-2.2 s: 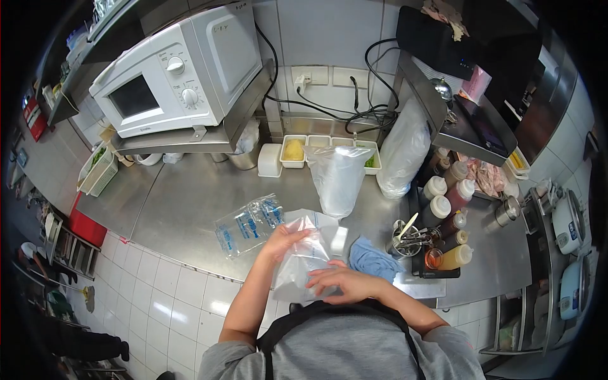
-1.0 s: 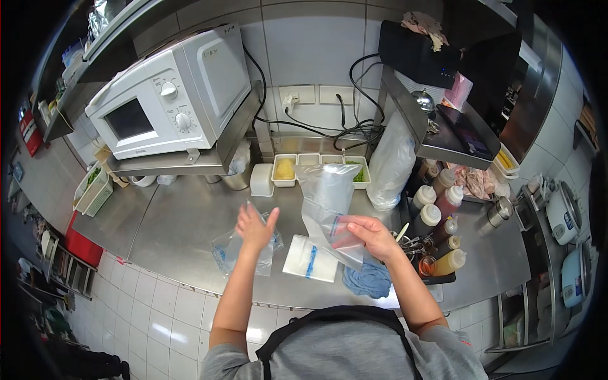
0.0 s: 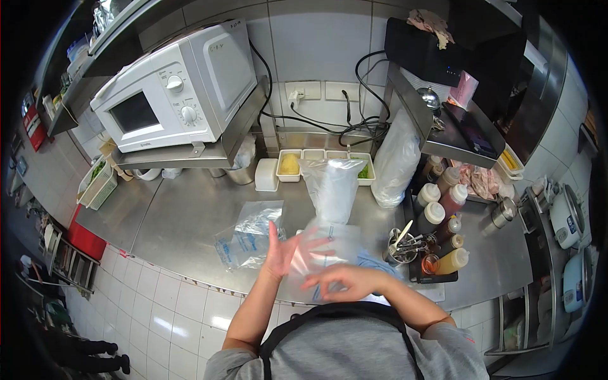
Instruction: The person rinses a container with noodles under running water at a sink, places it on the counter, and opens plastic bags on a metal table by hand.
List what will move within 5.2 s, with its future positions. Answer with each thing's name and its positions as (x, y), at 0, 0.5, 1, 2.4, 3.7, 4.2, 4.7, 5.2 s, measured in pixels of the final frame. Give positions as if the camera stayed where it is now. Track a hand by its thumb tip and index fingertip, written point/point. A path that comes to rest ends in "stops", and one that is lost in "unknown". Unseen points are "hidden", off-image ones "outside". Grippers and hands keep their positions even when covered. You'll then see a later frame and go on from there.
clear plastic bag: (323, 258) (322, 262) (323, 256) (335, 194) (335, 186) stops
clear plastic bag: (258, 231) (258, 231) (258, 231) (258, 231) (264, 227) (292, 248) (312, 258) (308, 257)
left hand: (287, 223)/(320, 225) (321, 251)/(321, 217) (311, 216)/(314, 225) (315, 208)/(316, 214) (242, 226)/(250, 208) (293, 233)/(279, 201) (299, 221)/(297, 218) (296, 213)/(305, 221)
right hand: (326, 300)/(317, 295) (346, 221)/(343, 216) (340, 218)/(342, 224) (346, 202)/(347, 199) (299, 269)/(300, 234) (312, 241)/(310, 242) (323, 230)/(328, 232) (327, 221)/(331, 228)

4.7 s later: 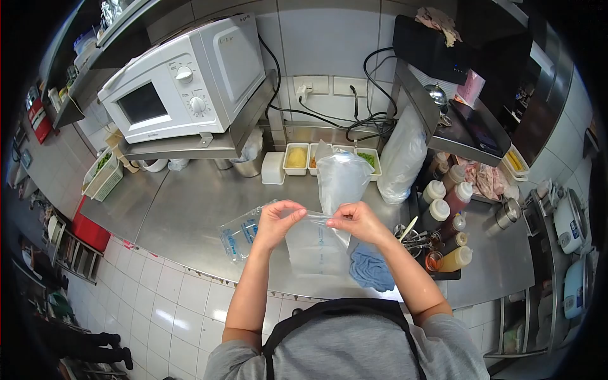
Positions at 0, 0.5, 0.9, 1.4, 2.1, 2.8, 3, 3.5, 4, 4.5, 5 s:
clear plastic bag: (318, 247) (314, 247) (327, 240) (340, 214) (338, 187) (341, 183) stops
clear plastic bag: hidden hidden hidden hidden hidden hidden (324, 246) (336, 265) (337, 261) (371, 211) (327, 253)
clear plastic bag: hidden hidden hidden hidden hidden hidden hidden (336, 266) (327, 262) (279, 241) (274, 224)
left hand: (306, 212)/(303, 210) (303, 205)/(312, 212) (309, 207)/(323, 222) (317, 159)/(319, 165) (318, 206)/(316, 209) (320, 245)/(316, 240) (316, 252)/(313, 248) (275, 251)/(294, 249) (301, 232)/(301, 231) (273, 206)/(251, 200) (325, 233)/(330, 207)
right hand: (329, 222)/(333, 225) (333, 213)/(337, 220) (334, 208)/(337, 216) (367, 166)/(370, 170) (353, 206)/(354, 208) (377, 272)/(380, 269) (362, 269)/(364, 267) (347, 261)/(335, 243) (354, 231)/(349, 227) (390, 220)/(382, 214) (347, 285)/(328, 278)

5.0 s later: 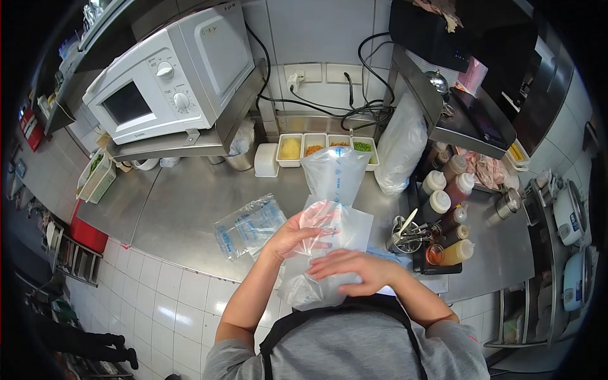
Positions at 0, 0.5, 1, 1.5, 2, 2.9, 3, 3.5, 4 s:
clear plastic bag: (323, 255) (325, 250) (353, 238) (342, 204) (329, 183) (335, 180) stops
clear plastic bag: (261, 226) (261, 226) (261, 226) (261, 226) (261, 226) (261, 237) (265, 242) (281, 264) (320, 249)
left hand: (321, 231)/(325, 203) (317, 207)/(323, 198) (328, 220)/(334, 238) (315, 152)/(315, 159) (317, 187)/(321, 190) (287, 292)/(285, 272) (284, 293)/(285, 281) (270, 243)/(275, 234) (308, 224)/(308, 232)
right hand: (345, 287)/(325, 281) (352, 215)/(353, 214) (361, 193)/(355, 199) (352, 152)/(354, 156) (354, 173)/(352, 178) (317, 263)/(319, 259) (308, 278)/(302, 262) (307, 246)/(303, 250) (330, 223)/(328, 228)

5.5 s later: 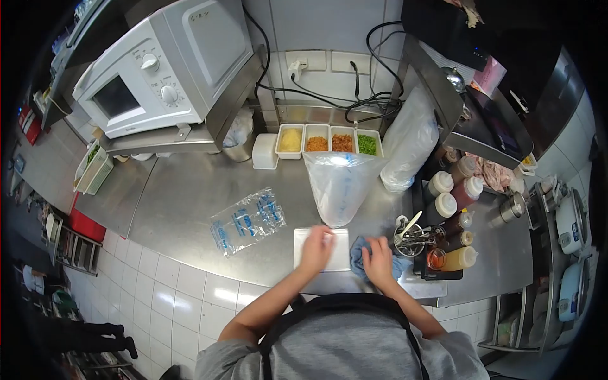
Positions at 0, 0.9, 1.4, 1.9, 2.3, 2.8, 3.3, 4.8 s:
clear plastic bag: hidden (340, 268) (335, 263) (377, 219) (305, 281) (331, 266) (329, 262) (336, 186)
clear plastic bag: hidden (334, 268) (325, 265) (279, 239) (247, 241) stops
flat stack of folded plastic bags with blue stripe: (321, 249) (325, 269) stops
left hand: (333, 237)/(329, 234) (337, 296)/(336, 286) (310, 238)/(315, 238) (269, 209)/(256, 208) (270, 201)/(320, 206) (318, 238)/(331, 204) (311, 210)/(318, 221) (307, 213)/(302, 212)
right hand: (365, 250)/(370, 239) (371, 238)/(334, 247) (352, 254)/(342, 237) (413, 202)/(401, 186) (338, 294)/(310, 303) (366, 228)/(350, 200) (353, 217)/(349, 225) (357, 203)/(358, 205)

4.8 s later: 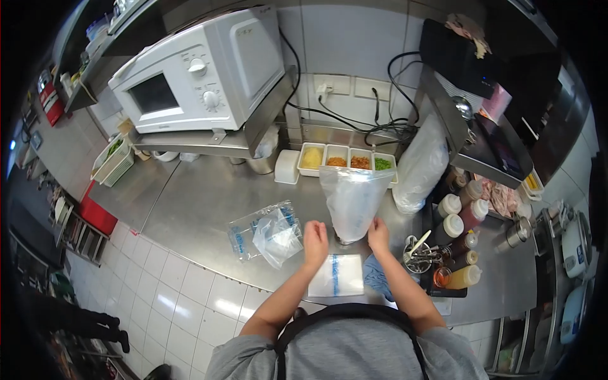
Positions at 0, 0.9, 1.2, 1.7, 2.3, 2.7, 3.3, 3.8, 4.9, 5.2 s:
clear plastic bag: (275, 237) (284, 260) (310, 245) (324, 261) (351, 255) (351, 202) (353, 209) (354, 195) (367, 185) (367, 185)
clear plastic bag: hidden hidden hidden hidden hidden hidden hidden hidden (349, 237) (335, 245)
left hand: (324, 226)/(319, 224) (240, 254)/(271, 247) (297, 245)/(312, 238) (323, 241)/(323, 247) (326, 206)/(330, 218) (333, 209)/(337, 215) (325, 219)/(316, 215) (359, 237)/(335, 209) (331, 254)/(332, 250) (318, 240)/(310, 248)
right hand: (371, 221)/(371, 223) (323, 239)/(311, 233) (323, 246)/(330, 221) (336, 243)/(336, 245) (377, 220)/(372, 221) (371, 208)/(369, 209) (381, 212)/(375, 217) (366, 222)/(362, 220) (367, 245)/(363, 244) (381, 237)/(373, 236)

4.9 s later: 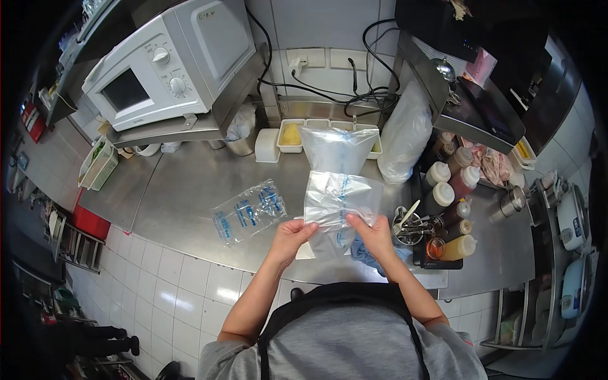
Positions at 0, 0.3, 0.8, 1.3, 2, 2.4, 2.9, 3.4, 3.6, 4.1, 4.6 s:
clear plastic bag: (342, 209) (336, 222) (330, 225) (318, 235) (344, 218) (329, 160) (329, 154) stops
clear plastic bag: (330, 211) (315, 220) (251, 230) (251, 230) (251, 230) (251, 230) (256, 219) (282, 198) (275, 229) (291, 245) (347, 209)
left hand: (314, 230)/(316, 226) (299, 217)/(292, 225) (304, 192)/(303, 185) (313, 198)/(317, 198) (306, 153)/(313, 157) (315, 186)/(318, 188) (276, 195)/(263, 191) (278, 206)/(274, 200) (276, 215)/(272, 203) (290, 221)/(282, 233) (310, 165)/(313, 172)
right hand: (350, 218)/(347, 218) (366, 208)/(357, 208) (366, 211)/(352, 208) (358, 201)/(356, 201) (367, 163)/(367, 166) (353, 177)/(351, 180) (364, 218)/(369, 210) (317, 230)/(319, 209) (306, 212)/(301, 204) (324, 203)/(325, 219) (370, 163)/(371, 172)

